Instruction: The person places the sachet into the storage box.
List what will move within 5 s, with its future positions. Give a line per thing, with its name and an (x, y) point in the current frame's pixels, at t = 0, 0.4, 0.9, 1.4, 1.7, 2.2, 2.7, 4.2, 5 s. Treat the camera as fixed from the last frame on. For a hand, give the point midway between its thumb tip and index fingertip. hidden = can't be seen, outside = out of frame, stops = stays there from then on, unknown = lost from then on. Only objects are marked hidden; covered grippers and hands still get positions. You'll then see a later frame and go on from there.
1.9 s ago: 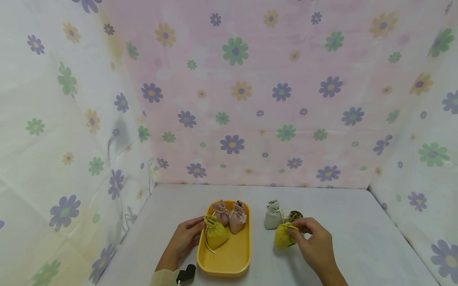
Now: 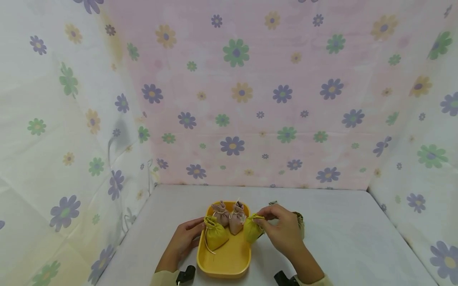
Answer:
yellow drawstring sachet: (253, 229) (245, 226) (241, 227) (240, 236) (239, 238) (238, 238) (238, 237) (233, 238) (233, 238)
pale gray drawstring sachet: (273, 203) (273, 203) (273, 203) (273, 203) (273, 203) (273, 203) (273, 203) (272, 215) (267, 223)
right hand: (251, 217) (244, 217) (237, 219) (234, 223) (233, 225) (232, 227) (234, 224) (269, 208) (265, 210)

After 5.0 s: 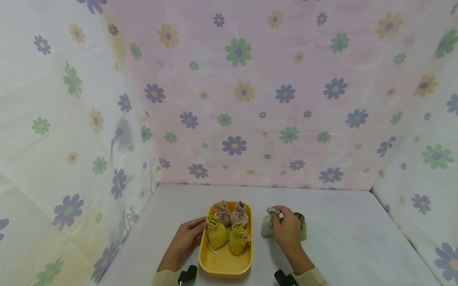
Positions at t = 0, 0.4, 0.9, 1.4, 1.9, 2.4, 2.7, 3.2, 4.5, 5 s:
pale gray drawstring sachet: (269, 223) (266, 222) (265, 221) (263, 222) (254, 227) (243, 234) (237, 239) (227, 246) (214, 255) (214, 257)
right hand: (267, 210) (264, 209) (263, 207) (261, 208) (253, 213) (241, 220) (234, 224) (224, 234) (209, 244) (210, 243)

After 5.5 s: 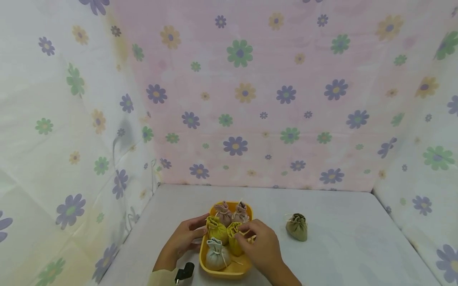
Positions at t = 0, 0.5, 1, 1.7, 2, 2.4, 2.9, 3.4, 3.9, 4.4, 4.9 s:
olive green drawstring sachet: (297, 227) (297, 226) (297, 225) (296, 228) (295, 229) (294, 230) (292, 237) (289, 235) (277, 239) (262, 245) (246, 250)
right hand: (232, 232) (267, 218) (286, 218) (295, 221) (293, 222) (288, 227) (287, 224) (283, 223) (271, 223) (254, 226) (239, 232)

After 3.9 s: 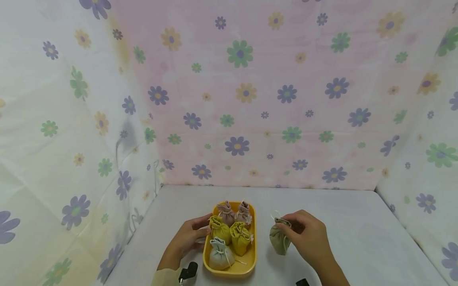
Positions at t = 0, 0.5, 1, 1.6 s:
olive green drawstring sachet: (280, 238) (264, 243) (248, 248) (243, 254)
right hand: (274, 223) (257, 225) (242, 231) (236, 240)

